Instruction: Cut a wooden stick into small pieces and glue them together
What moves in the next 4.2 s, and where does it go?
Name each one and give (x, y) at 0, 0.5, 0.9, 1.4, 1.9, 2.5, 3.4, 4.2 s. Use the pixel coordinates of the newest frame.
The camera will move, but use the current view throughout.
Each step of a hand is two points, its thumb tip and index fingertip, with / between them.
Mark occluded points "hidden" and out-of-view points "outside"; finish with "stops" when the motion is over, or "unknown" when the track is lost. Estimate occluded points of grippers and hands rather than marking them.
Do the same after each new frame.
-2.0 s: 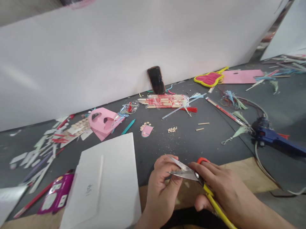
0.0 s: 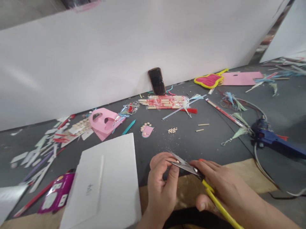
scissors with yellow and red handles: (202, 178) (202, 178) (201, 176) (199, 163) (191, 151) (186, 150) (186, 150) (186, 157)
short wooden stick: hidden hidden hidden hidden hidden hidden (167, 140) (171, 145)
left hand: (175, 165)/(180, 168) (177, 164)/(181, 168) (175, 163)/(179, 168) (172, 152)/(176, 152) (171, 138)/(175, 143) (165, 137)/(168, 141) (179, 141)/(177, 140) (181, 142)/(182, 151)
right hand: (193, 203)/(189, 167) (193, 195)/(188, 171) (193, 199)/(188, 166) (198, 180)/(187, 151) (183, 166)/(180, 140) (178, 150)/(184, 156) (175, 152)/(174, 152) (184, 169)/(186, 177)

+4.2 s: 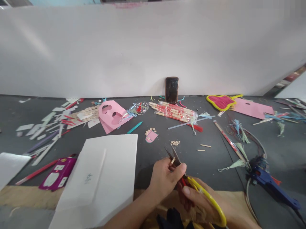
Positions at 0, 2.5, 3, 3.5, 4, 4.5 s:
scissors with yellow and red handles: (185, 178) hidden (173, 175) (179, 164) (181, 161) (186, 170)
short wooden stick: (173, 162) hidden (163, 161) (170, 148) (166, 148) hidden

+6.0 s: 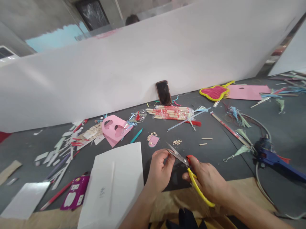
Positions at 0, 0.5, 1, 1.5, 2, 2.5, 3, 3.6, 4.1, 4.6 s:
left hand: (173, 154)/(177, 158) (171, 156)/(174, 160) (171, 155)/(175, 160) (173, 157)/(177, 167) (169, 157)/(174, 160) stops
right hand: (185, 172)/(188, 167) (183, 176)/(189, 165) (183, 171)/(186, 166) (183, 175)/(188, 168) (185, 173)/(189, 163) (183, 173)/(187, 169) (183, 181)/(188, 175) (183, 177)/(185, 177) (184, 183)/(188, 169) (184, 178)/(188, 167)

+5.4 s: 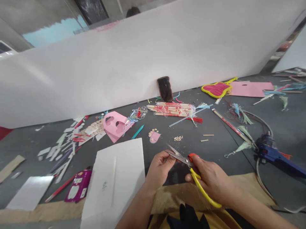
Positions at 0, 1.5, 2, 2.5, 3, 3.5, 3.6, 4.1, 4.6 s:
left hand: (176, 153)/(180, 162) (174, 154)/(176, 158) (174, 154)/(176, 159) (174, 155)/(175, 157) (175, 156)/(180, 165) (175, 156)/(177, 160) (175, 157)/(177, 160) (177, 157)/(181, 163) (172, 157)/(177, 160)

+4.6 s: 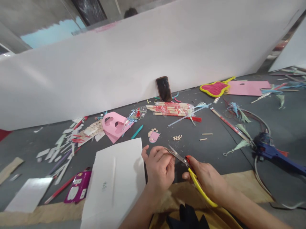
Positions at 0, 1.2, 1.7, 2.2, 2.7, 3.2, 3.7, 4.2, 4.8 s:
left hand: (171, 156)/(176, 159) (173, 155)/(179, 161) (177, 156)/(181, 166) (174, 156)/(177, 161) (173, 153)/(176, 159) (173, 152)/(177, 158) (170, 151)/(174, 156) (170, 151)/(174, 157) (172, 152)/(176, 160)
right hand: (185, 172)/(186, 166) (184, 169)/(188, 167) (183, 175)/(188, 166) (183, 171)/(188, 170) (182, 177)/(187, 164) (184, 176)/(188, 173) (183, 181)/(187, 164) (182, 177)/(186, 169) (182, 176)/(186, 172)

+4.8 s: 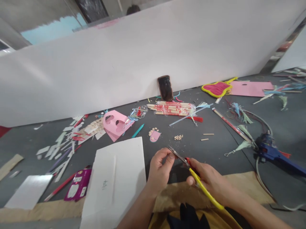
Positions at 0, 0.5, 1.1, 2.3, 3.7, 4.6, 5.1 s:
left hand: (174, 152)/(177, 160) (175, 153)/(179, 164) (171, 153)/(175, 159) (172, 155)/(176, 160) (176, 157)/(180, 166) (172, 151)/(176, 159) (175, 156)/(177, 166)
right hand: (184, 176)/(187, 172) (185, 178)/(190, 168) (184, 172)/(186, 169) (183, 175)/(189, 166) (185, 176)/(189, 166) (182, 171)/(187, 172) (182, 177)/(189, 166)

